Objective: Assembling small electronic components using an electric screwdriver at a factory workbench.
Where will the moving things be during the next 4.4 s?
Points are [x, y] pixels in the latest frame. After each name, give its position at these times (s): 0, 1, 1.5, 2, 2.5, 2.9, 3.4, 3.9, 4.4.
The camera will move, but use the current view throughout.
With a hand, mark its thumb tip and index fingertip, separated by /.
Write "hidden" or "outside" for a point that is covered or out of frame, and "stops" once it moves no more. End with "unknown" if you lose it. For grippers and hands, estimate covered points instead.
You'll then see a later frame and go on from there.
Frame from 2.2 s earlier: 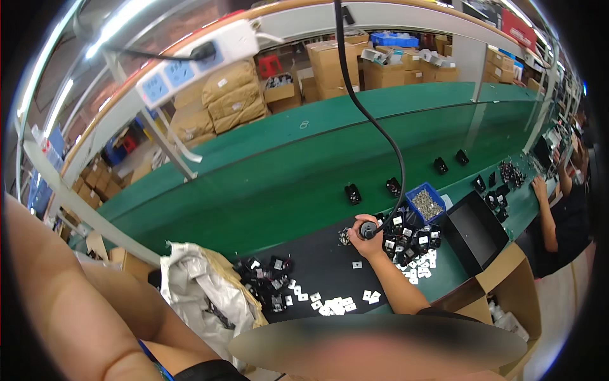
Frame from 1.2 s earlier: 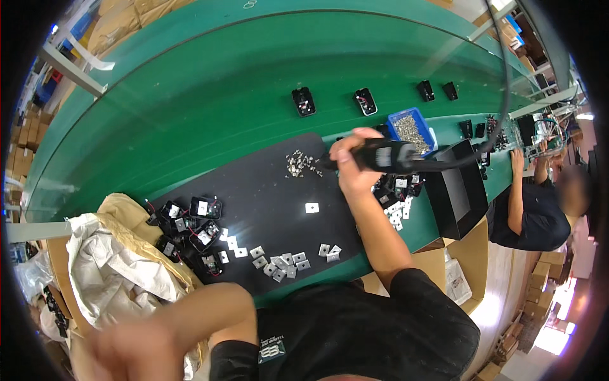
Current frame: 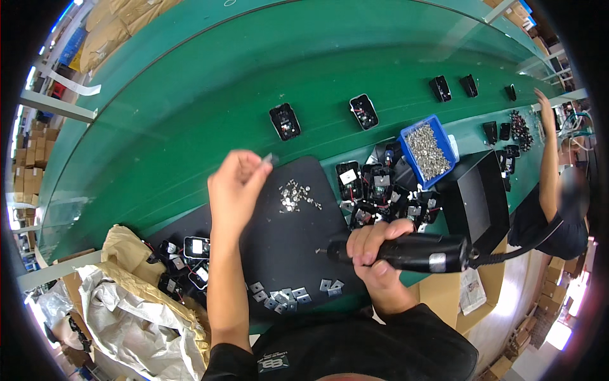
black electric screwdriver: [404, 251] [388, 256] [363, 266] [328, 280] [320, 276] [313, 286] [307, 293] [310, 301] [318, 272]
black plastic housing with circuit board: [285, 122] [264, 141] [272, 227] [267, 228] stops
small square metal plate: [270, 160] [264, 139] [273, 220] [267, 224] stops
small silver screw: [318, 251] [308, 263] [283, 265] [259, 268] [261, 263] [253, 265] [254, 266] [256, 264] [256, 241]
left hand: [265, 165]/[258, 164] [261, 139]/[257, 126] [271, 223]/[269, 205] [293, 275]/[278, 258] [278, 268]/[273, 259] [267, 267]/[262, 259] [270, 264]/[265, 256] [271, 262]/[271, 254] [265, 249]/[246, 223]
right hand: [375, 269]/[392, 232] [355, 279]/[366, 243] [360, 289]/[372, 244] [334, 310]/[346, 259] [332, 309]/[340, 254] [317, 329]/[346, 281] [308, 342]/[334, 300] [314, 354]/[334, 322] [325, 306]/[354, 252]

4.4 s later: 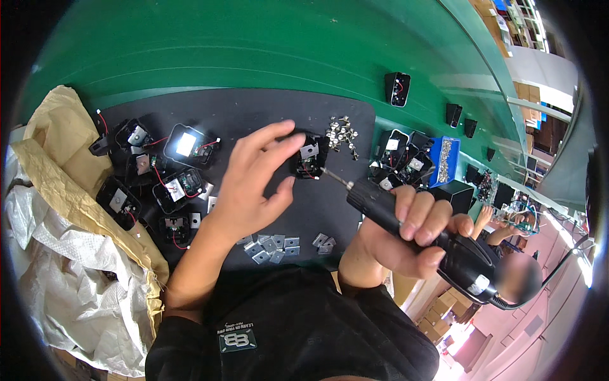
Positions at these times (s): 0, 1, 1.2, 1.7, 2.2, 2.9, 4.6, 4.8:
black electric screwdriver: [423, 233] [411, 210] [411, 209] [409, 210] [393, 235] [422, 289] [402, 253] [405, 238]
black plastic housing with circuit board: [310, 156] [311, 164] [311, 164] [312, 164] [310, 160] [428, 193] hidden hidden
small square metal plate: [309, 150] [314, 153] [314, 153] [314, 153] [313, 152] [429, 192] hidden hidden
bunch of square metal plates: [272, 249] [272, 249] [272, 249] [272, 249] hidden hidden [280, 246] [294, 235]
small silver screw: [323, 170] [314, 155] [313, 154] [313, 154] hidden hidden hidden hidden
left hand: [286, 180]/[300, 139] [306, 185]/[319, 134] unknown
right hand: [440, 268]/[477, 225] [397, 219]/[442, 190] [399, 218]/[445, 188] [389, 213]/[426, 195] [344, 228]/[396, 217] [391, 299]/[414, 288] [367, 278]/[367, 252] [377, 263]/[380, 229]

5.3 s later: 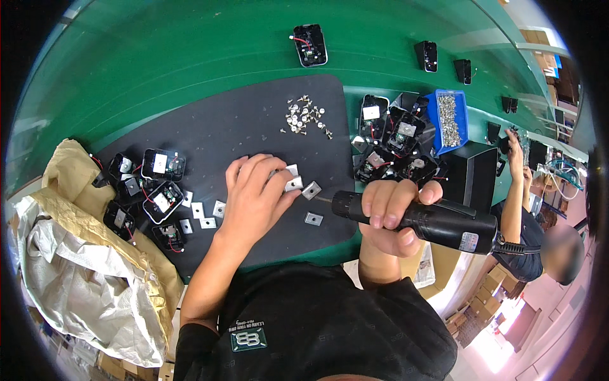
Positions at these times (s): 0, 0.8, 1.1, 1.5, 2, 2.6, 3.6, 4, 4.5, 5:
black electric screwdriver: [419, 218] [426, 175] [426, 148] [431, 162] [446, 168] [443, 168] [410, 207] [399, 224] [390, 224] [381, 217]
black plastic housing with circuit board: [309, 46] [309, 46] [309, 46] [309, 46] [309, 46] [285, 47] [263, 148] stops
small square metal plate: hidden [250, 137] [252, 138] [292, 54] [290, 38] [280, 48] [265, 110] [258, 144] stops
small silver screw: hidden hidden [330, 105] [334, 105] [350, 108] [345, 113] [286, 165] [270, 182] [265, 184] [258, 180]
left hand: [291, 196]/[292, 176] [245, 145]/[246, 131] [247, 142]/[249, 134] [288, 62]/[280, 54] [281, 44]/[278, 37] [274, 50]/[264, 47] [271, 177]/[273, 141] [280, 193]/[276, 166] [273, 193]/[270, 174] [276, 189]/[270, 168]
right hand: [405, 244]/[427, 195] [403, 162]/[452, 144] [390, 116]/[445, 113] [405, 132]/[454, 129] [438, 159]/[476, 141] [424, 164]/[463, 137] [416, 233]/[453, 177] [409, 266]/[454, 192] [402, 266]/[448, 189] [404, 261]/[453, 188]

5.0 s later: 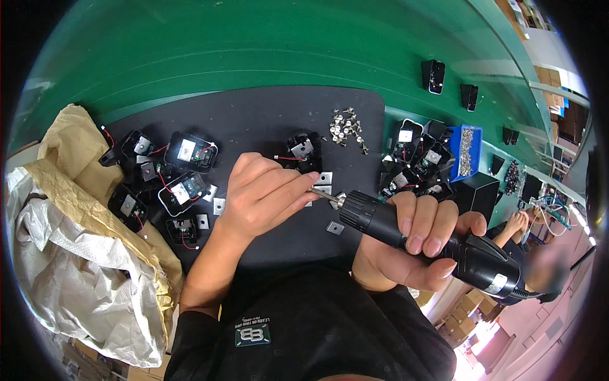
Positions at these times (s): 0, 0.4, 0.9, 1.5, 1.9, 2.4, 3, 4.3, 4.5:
black electric screwdriver: [431, 240] [428, 236] [422, 221] [418, 209] [411, 202] [408, 199] [401, 218] [452, 307] [456, 304]
black plastic housing with circuit board: [304, 152] [304, 152] [304, 152] [304, 152] [306, 160] [306, 159] [304, 157] [460, 167] [457, 167]
small silver screw: [310, 190] [307, 188] [307, 190] [304, 161] [296, 157] [297, 153] hidden hidden hidden
left hand: [310, 197]/[312, 176] [310, 198]/[310, 177] [312, 196]/[311, 181] [305, 191]/[308, 124] [309, 184]/[313, 128] [310, 180]/[315, 127] [309, 181]/[315, 128] [450, 183]/[463, 151] [449, 181]/[460, 149]
right hand: [447, 277]/[487, 224] [440, 278]/[485, 221] [439, 257]/[482, 182] [420, 227]/[462, 185] [401, 215]/[450, 170] [396, 210]/[445, 170] [355, 213]/[401, 193] [424, 327]/[445, 313] [426, 325]/[453, 309]

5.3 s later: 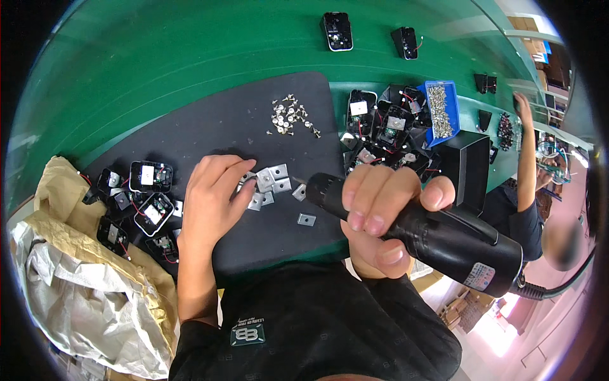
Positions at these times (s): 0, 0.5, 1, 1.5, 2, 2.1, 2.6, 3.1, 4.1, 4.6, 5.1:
black electric screwdriver: [423, 231] [338, 139] [400, 194] [411, 217] [411, 223] [410, 224] [409, 210] [405, 264] [381, 380] [374, 361] [366, 216]
black plastic housing with circuit board: [337, 31] [337, 31] [337, 31] [337, 31] [311, 29] [309, 30] [250, 151] [256, 159] stops
small square metal plate: [247, 178] [237, 178] [246, 166] [310, 15] [313, 24] [312, 24] [249, 143] [252, 154] stops
small silver screw: hidden hidden hidden [303, 197] [315, 200] [314, 203] [302, 207] [287, 230] [296, 337] [274, 297] [240, 167]
left hand: [246, 186]/[248, 164] [242, 191]/[237, 170] [245, 177]/[238, 163] [305, 23]/[293, 21] [309, 22]/[299, 13] [307, 24]/[296, 16] [251, 142]/[240, 126] [249, 213]/[252, 195] [293, 300]/[298, 302] [282, 264]/[278, 264] [261, 203]/[234, 134]
right hand: [362, 248]/[431, 195] [293, 146]/[349, 80] [353, 226]/[394, 161] [363, 246]/[388, 195] [355, 255]/[378, 206] [355, 255]/[376, 208] [370, 242]/[393, 191] [403, 301]/[441, 248] outside [364, 370]/[397, 358] [351, 252]/[416, 192]

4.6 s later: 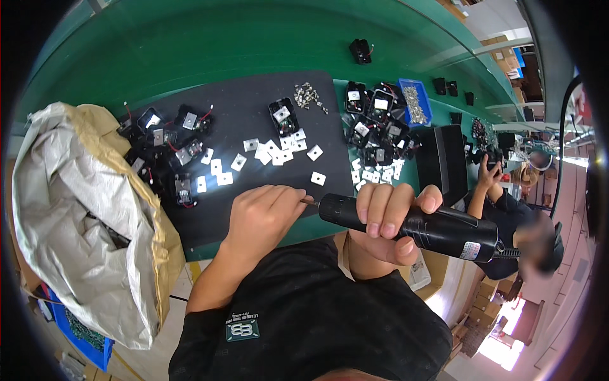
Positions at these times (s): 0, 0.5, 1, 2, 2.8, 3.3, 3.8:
black electric screwdriver: [411, 224] [370, 103] [360, 93] [357, 95] [359, 97] [358, 97] [353, 91]
small silver screw: [303, 200] [287, 95] [285, 89] stops
left hand: [301, 203]/[299, 195] [280, 164]/[270, 97] [291, 152]/[286, 105] stops
right hand: [405, 250]/[430, 203] [366, 120]/[394, 88] [349, 106]/[381, 80] [343, 112]/[375, 79] [347, 113]/[379, 83] [347, 114]/[378, 81] [346, 108]/[372, 76]

